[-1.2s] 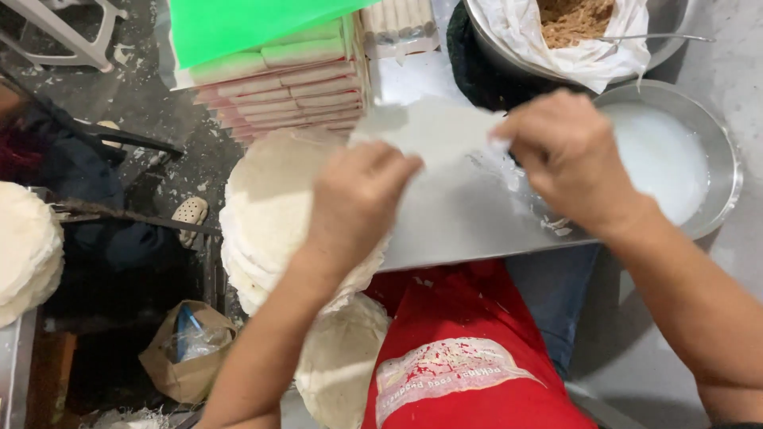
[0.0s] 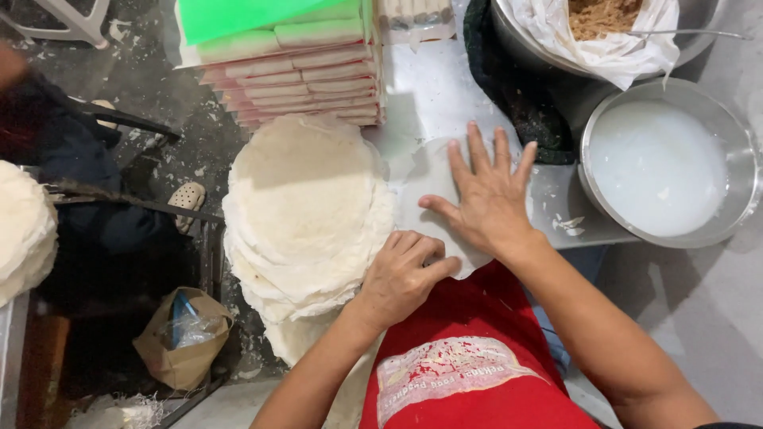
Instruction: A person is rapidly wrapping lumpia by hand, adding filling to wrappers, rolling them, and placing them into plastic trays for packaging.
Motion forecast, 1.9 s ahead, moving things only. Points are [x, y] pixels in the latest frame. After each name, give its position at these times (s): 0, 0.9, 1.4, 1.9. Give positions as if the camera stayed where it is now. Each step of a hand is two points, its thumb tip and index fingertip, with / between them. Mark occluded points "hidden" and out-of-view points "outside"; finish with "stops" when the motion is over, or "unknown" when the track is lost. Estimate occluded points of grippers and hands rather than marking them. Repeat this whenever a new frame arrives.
metal spoon: [670, 32] [670, 32] outside hidden
right hand: [415, 199]/[446, 150] [471, 146]/[476, 110] outside outside

